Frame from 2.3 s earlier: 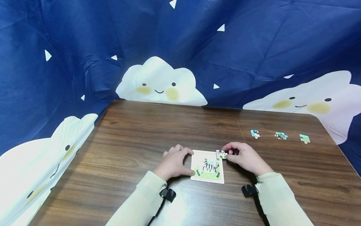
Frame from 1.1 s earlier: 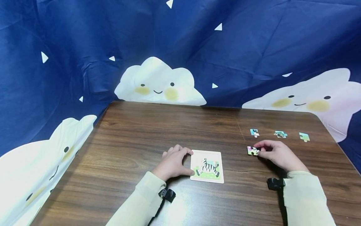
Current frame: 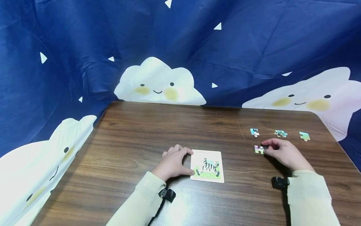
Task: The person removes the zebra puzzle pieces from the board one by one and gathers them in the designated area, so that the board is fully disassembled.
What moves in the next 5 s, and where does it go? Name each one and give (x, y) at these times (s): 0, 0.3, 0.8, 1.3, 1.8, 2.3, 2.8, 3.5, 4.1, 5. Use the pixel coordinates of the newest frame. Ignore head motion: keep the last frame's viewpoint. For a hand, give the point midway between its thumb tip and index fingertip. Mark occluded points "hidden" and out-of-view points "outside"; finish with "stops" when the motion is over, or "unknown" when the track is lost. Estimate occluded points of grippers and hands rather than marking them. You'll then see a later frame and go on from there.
black and white striped puzzle piece: (207, 164) (207, 164) (207, 164) (207, 164) (207, 164) (207, 164) (207, 164) (207, 164) (208, 163) (234, 158)
right hand: (266, 146) (261, 145) (250, 146) (234, 148) (218, 157) (212, 165) (213, 165) (215, 162) (216, 161) (242, 157)

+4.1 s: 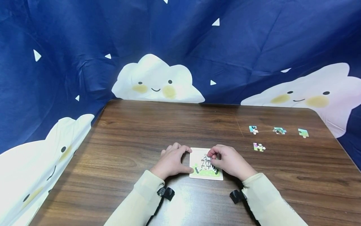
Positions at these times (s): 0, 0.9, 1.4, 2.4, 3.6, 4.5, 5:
black and white striped puzzle piece: (206, 161) (232, 156) (254, 156) (279, 150) (284, 147) stops
right hand: (215, 159) (241, 154) (262, 154) (286, 149) (291, 146) (289, 142) (263, 145)

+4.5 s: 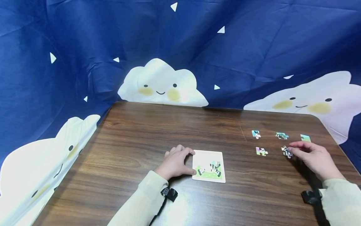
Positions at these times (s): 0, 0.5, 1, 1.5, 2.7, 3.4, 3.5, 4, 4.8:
blue and green puzzle piece with zebra rump: hidden hidden hidden (217, 165) (216, 165) (216, 165) (216, 165) (217, 165) (236, 156)
right hand: (292, 147) (266, 149) (239, 155) (225, 162) (223, 166) (223, 166) (223, 166) (223, 166) (243, 156)

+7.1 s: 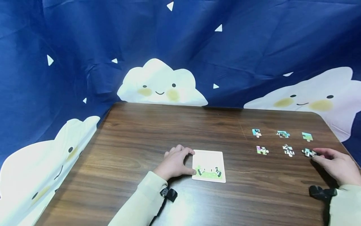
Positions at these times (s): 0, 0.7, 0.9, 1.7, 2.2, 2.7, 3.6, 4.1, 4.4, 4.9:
right hand: (319, 153) (321, 150) (325, 149) (314, 151) (289, 145) (255, 149) (211, 172) (208, 173) stops

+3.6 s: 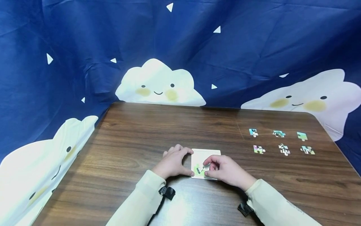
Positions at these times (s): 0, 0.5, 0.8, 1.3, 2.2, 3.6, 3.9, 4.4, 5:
green corner puzzle piece with hoof: (198, 169) (198, 170) (201, 170) (199, 169) (203, 168) (253, 170) (260, 171) stops
right hand: (209, 171) (206, 172) (206, 172) (206, 171) (210, 170) (260, 172) (267, 173) (270, 174) (270, 170)

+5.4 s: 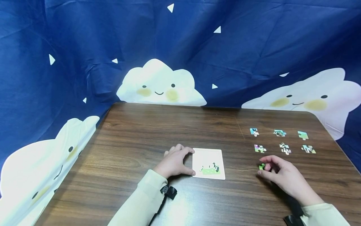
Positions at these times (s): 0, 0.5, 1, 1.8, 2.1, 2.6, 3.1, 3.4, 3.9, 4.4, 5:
green edge puzzle piece with zebra belly: (208, 170) (208, 170) (208, 170) (207, 170) (207, 171) (207, 171) (206, 171) (206, 171) (206, 169) (209, 169) (224, 171)
right hand: (262, 165) (244, 165) (227, 166) (213, 171) (214, 172) (215, 172) (215, 171) (216, 170) (216, 169) (220, 168) (234, 169)

